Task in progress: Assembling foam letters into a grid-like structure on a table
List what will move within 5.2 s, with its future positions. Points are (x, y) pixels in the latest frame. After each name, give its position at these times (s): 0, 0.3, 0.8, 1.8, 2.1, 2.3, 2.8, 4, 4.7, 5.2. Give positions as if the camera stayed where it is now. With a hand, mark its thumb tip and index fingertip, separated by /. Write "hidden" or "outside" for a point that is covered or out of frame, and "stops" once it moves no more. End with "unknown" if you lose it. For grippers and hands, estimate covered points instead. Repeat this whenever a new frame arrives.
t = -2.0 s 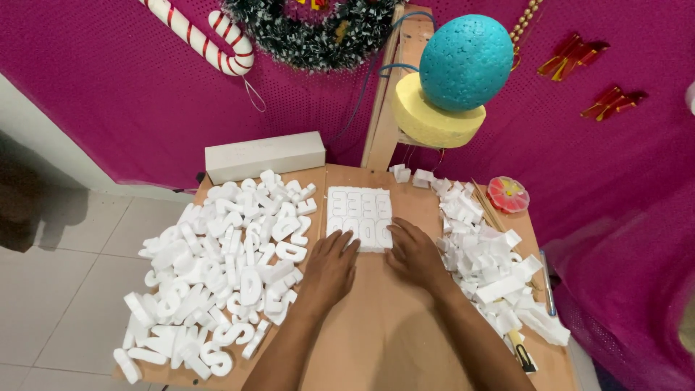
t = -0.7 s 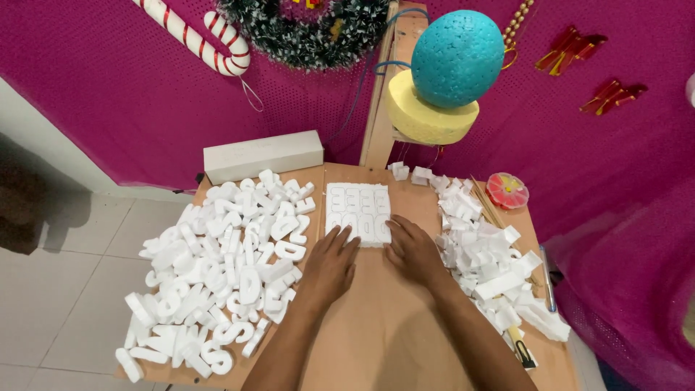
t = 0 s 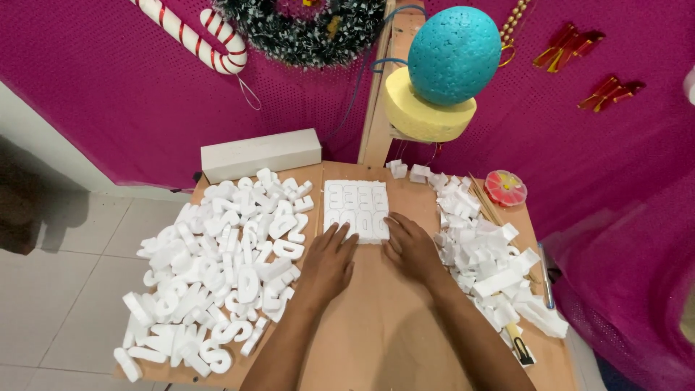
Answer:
right hand: (387, 243)/(383, 219) (387, 242)/(383, 218) (387, 240)/(383, 218) (387, 239)/(383, 218) (386, 240)/(383, 217) (385, 240)/(382, 217) (384, 240)/(381, 215) (382, 232)/(383, 210) stops

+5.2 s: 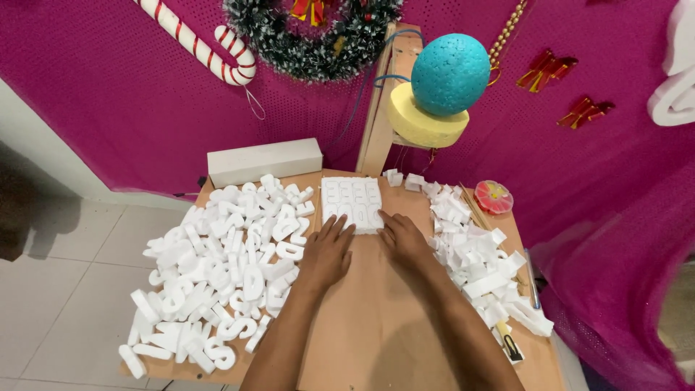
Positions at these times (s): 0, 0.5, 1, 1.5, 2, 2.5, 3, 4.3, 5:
white foam block with drawn letters: (352, 205) (351, 204) (351, 204) (345, 203) (342, 205) (338, 203) (313, 187) (246, 203) (246, 203)
narrow white foam strip: hidden hidden hidden (375, 201) (383, 207) (393, 215) (405, 221) (400, 240) (400, 240)
left hand: (348, 254)/(353, 228) (348, 253)/(354, 227) (348, 252)/(353, 226) (348, 253)/(353, 225) (345, 250)/(348, 226) (334, 234)/(341, 218) (303, 219)/(315, 208) (207, 192)/(199, 191) (222, 191)/(218, 190)
right hand: (379, 234)/(379, 213) (378, 233)/(378, 213) (378, 231)/(378, 212) (379, 228)/(377, 209) (400, 232)/(393, 215) (397, 242)/(405, 225) (407, 249)/(417, 235) outside/(316, 365) (323, 350)/(311, 322)

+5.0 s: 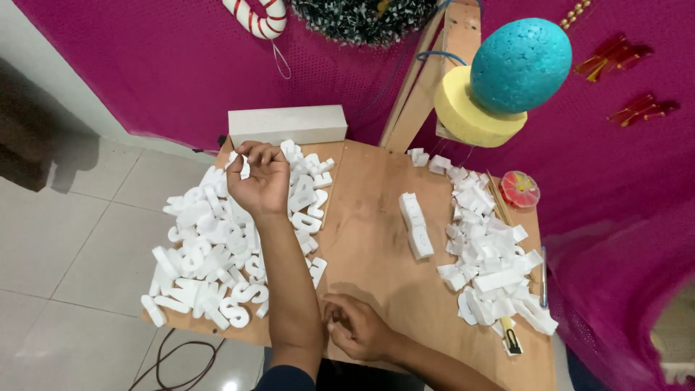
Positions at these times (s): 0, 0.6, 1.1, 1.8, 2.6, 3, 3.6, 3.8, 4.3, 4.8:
narrow white foam strip: (416, 226) (416, 226) (416, 226) (407, 210) (395, 203) stops
left hand: (241, 156)/(236, 155) (237, 156)/(234, 152) (247, 155)/(244, 152) (368, 199)/(377, 183) (375, 196)/(381, 183) (373, 198)/(382, 190) (372, 204)/(381, 194) stops
right hand: (330, 324)/(320, 298) (321, 325)/(311, 311) (348, 318)/(346, 313) (413, 229)/(421, 205) (399, 217)/(395, 195) stops

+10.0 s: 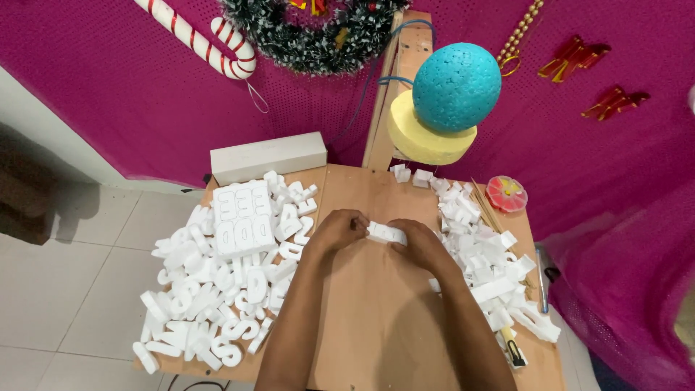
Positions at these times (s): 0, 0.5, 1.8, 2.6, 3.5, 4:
narrow white foam strip: (388, 234) (388, 235) (387, 235) (386, 236) (372, 254) (368, 259)
small white foam offcut: hidden hidden hidden hidden (354, 251) (324, 232)
left hand: (363, 237)/(368, 227) (363, 237)/(369, 229) (364, 239)/(367, 230) (361, 240)/(365, 233) (346, 259)/(348, 245) (326, 253)/(324, 228)
right hand: (392, 248)/(387, 226) (392, 248)/(387, 227) (393, 251)/(386, 229) (390, 250)/(385, 230) (379, 268)/(373, 250) (372, 272)/(366, 253)

